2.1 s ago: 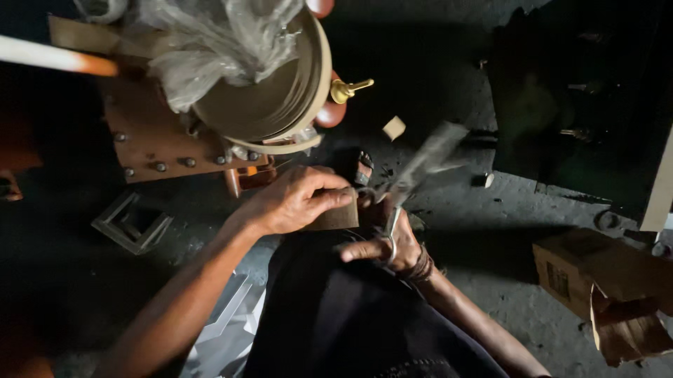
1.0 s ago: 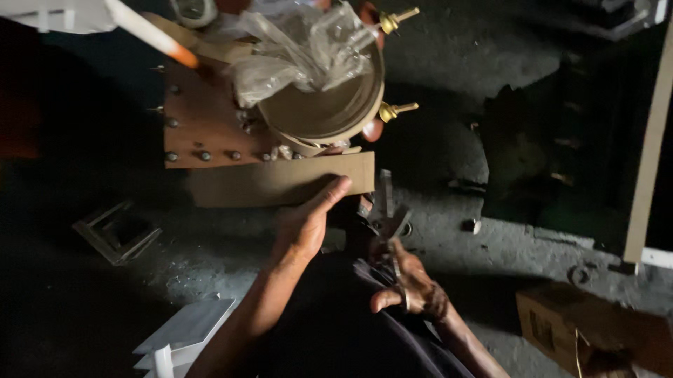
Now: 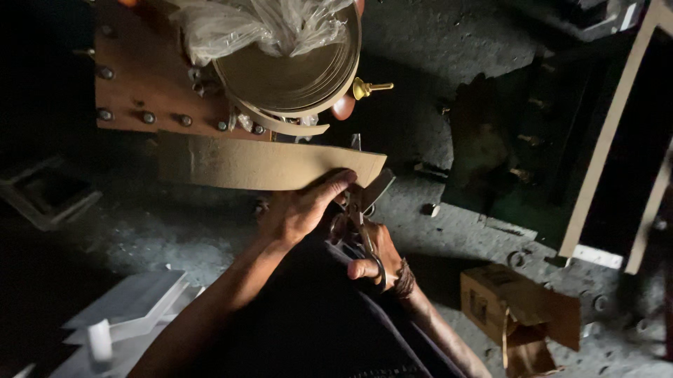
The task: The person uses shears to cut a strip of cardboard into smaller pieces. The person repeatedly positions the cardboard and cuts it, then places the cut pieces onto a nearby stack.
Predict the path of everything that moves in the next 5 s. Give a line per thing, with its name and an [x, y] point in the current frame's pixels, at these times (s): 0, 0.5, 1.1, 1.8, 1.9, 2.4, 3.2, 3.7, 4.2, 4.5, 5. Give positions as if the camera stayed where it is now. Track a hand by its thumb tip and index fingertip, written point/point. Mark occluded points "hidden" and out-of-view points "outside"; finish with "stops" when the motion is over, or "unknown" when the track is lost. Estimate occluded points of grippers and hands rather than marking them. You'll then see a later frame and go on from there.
large metal shears: [357, 210] [356, 207] [357, 206] [368, 210] [364, 211] [361, 212] [353, 214] [355, 205] [435, 149] [429, 139] [453, 170]
short tan cardboard strip: [271, 164] [273, 171] [279, 161] [312, 136] [317, 140] [308, 98] [331, 92] [318, 92] [290, 118] [309, 136] [303, 143]
left hand: [346, 188]/[354, 175] [333, 191]/[346, 176] [342, 180]/[344, 173] [348, 176]/[348, 163] [354, 187]/[353, 185] [349, 184]/[347, 180] [341, 187]/[342, 177] [341, 168]/[336, 158] [323, 153]/[317, 131] [330, 157]/[327, 157] [345, 171]/[340, 166]
right hand: [353, 274]/[336, 234] [356, 265]/[342, 238] [329, 261]/[340, 241] [356, 288]/[355, 248] [351, 287]/[350, 242] [343, 294]/[346, 221] [337, 276]/[341, 214] [326, 266]/[343, 225] [354, 189]/[374, 168] [355, 181]/[367, 161] [368, 192]/[389, 181]

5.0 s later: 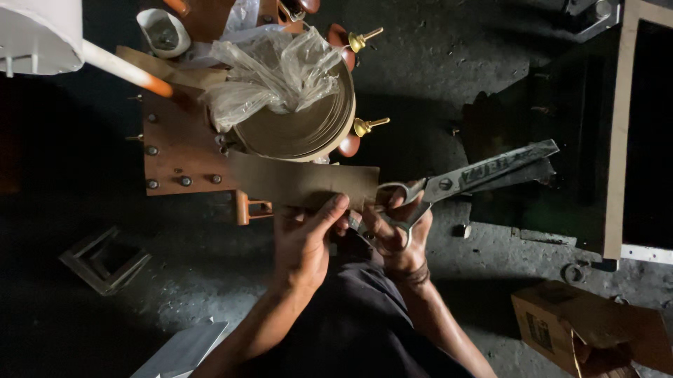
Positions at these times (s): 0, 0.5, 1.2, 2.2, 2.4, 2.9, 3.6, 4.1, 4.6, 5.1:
large metal shears: [444, 185] [365, 234] [361, 230] [431, 149] [435, 158] [441, 177] [365, 163] [333, 211] [307, 205] [294, 201]
short tan cardboard strip: [305, 183] [292, 176] [291, 184] [360, 192] [364, 188] [368, 180] [301, 141] [298, 147] [285, 133] [285, 125]
left hand: [343, 200]/[339, 197] [345, 191]/[343, 190] [346, 198]/[346, 208] [367, 229]/[368, 235] [367, 270]/[375, 245] [338, 240]/[333, 219] [286, 180]/[295, 182] [282, 199]/[280, 194] [266, 178]/[262, 170] [247, 167]/[255, 162]
right hand: [368, 217]/[389, 204] [359, 317]/[338, 239] [346, 297]/[344, 265] [384, 203]/[390, 182] [380, 197]/[388, 182] [374, 195]/[381, 185] [350, 214]/[356, 170] [352, 245]/[340, 222] [329, 256]/[314, 227] [301, 251]/[302, 223]

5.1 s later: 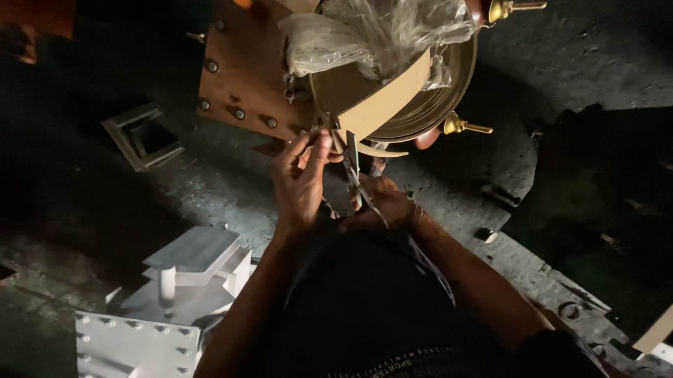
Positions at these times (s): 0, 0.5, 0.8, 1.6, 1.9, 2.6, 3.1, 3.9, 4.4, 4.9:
large metal shears: [353, 173] [355, 180] [354, 175] [349, 167] [350, 168] [404, 226] [384, 214] [381, 210] [379, 207] [371, 206]
short tan cardboard strip: [385, 102] [387, 102] [386, 100] [379, 93] [378, 90] [392, 115] [402, 119] [396, 117] [390, 119] [387, 114]
left hand: [325, 139]/[334, 133] [337, 143]/[338, 130] [337, 140]/[338, 135] [327, 142]/[324, 138] [328, 140]/[325, 136] [360, 176]/[359, 172] [379, 187]/[378, 181] [380, 177]/[371, 180] [375, 182]/[374, 177] [370, 182]/[363, 184]
right hand: [343, 230]/[352, 198] [353, 248]/[345, 190] [352, 235]/[350, 179] [347, 211]/[351, 185] [347, 212]/[358, 196] [381, 263]/[383, 249] [362, 260]/[362, 231] [363, 245]/[369, 229] [357, 236]/[363, 228] [343, 247]/[352, 224]

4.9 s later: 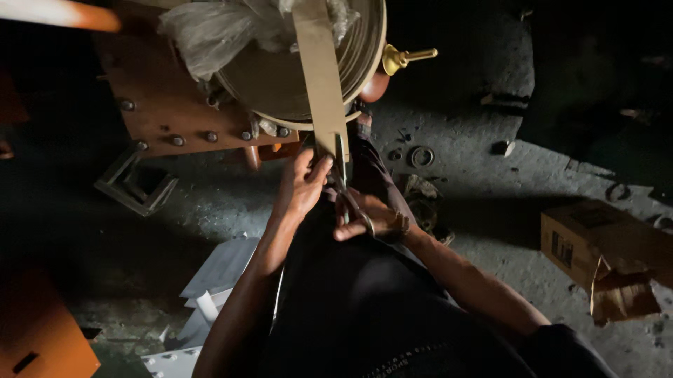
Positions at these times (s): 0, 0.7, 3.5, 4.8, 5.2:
large metal shears: [342, 183] [333, 162] hidden [303, 140] [317, 138]
short tan cardboard strip: [321, 78] [291, 71] hidden [294, 47] [294, 44]
left hand: [332, 157]/[329, 161] [284, 149]/[284, 141] [204, 157]/[213, 151] [279, 128]/[293, 136] [283, 127]/[295, 134]
right hand: [324, 237]/[332, 206] [354, 221]/[340, 187] unknown

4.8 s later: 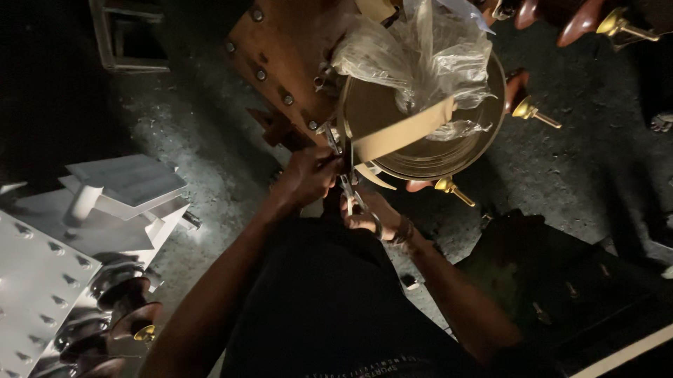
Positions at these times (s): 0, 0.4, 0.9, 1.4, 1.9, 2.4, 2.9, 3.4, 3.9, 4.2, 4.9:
large metal shears: [348, 184] [348, 187] [433, 200] [472, 193] [462, 274] [408, 318] outside outside outside outside outside
short tan cardboard strip: [403, 131] [403, 129] [414, 144] [414, 170] [382, 246] [326, 348] outside outside outside outside outside
left hand: [341, 161]/[341, 173] [343, 162]/[343, 172] [368, 184]/[371, 188] [374, 212]/[382, 187] [342, 264]/[349, 259] [348, 303]/[394, 312] outside outside outside outside outside
right hand: [343, 221]/[342, 212] [334, 226]/[338, 210] [390, 213]/[395, 204] [417, 181]/[430, 184] [397, 249]/[408, 259] [356, 344]/[369, 327] outside outside outside outside outside

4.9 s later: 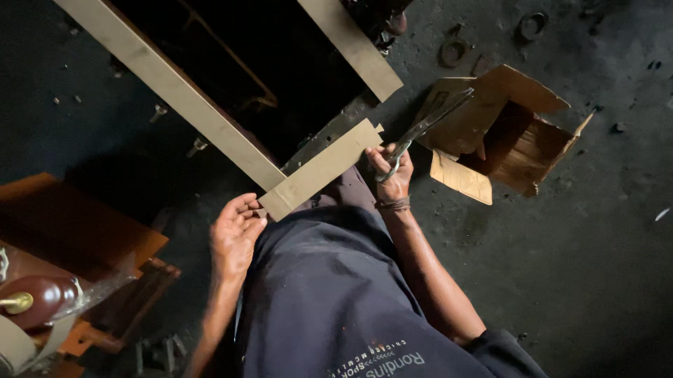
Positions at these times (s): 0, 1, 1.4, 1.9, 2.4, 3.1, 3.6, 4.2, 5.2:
large metal shears: [408, 138] [401, 145] [391, 152] [405, 167] [404, 167] [432, 134] [390, 116] [374, 118] [360, 116]
short tan cardboard strip: [321, 169] [322, 171] [321, 185] [338, 198] [322, 197] [364, 160] [323, 142] [319, 141] [314, 147]
left hand: [269, 214]/[258, 186] [274, 207]/[260, 185] [284, 213]/[274, 193] [300, 225]/[301, 210] [292, 216]/[290, 197] [335, 207]/[336, 181] [294, 169]/[279, 149] [284, 164]/[270, 145] [292, 161]/[269, 140]
right hand: [365, 133]/[384, 132] [357, 133]/[374, 130] [351, 147]/[365, 136] [362, 165]/[379, 163] [360, 168]/[383, 167] [369, 141]/[383, 139] [336, 119]/[366, 107] [332, 107]/[356, 102] [323, 117]/[340, 99]

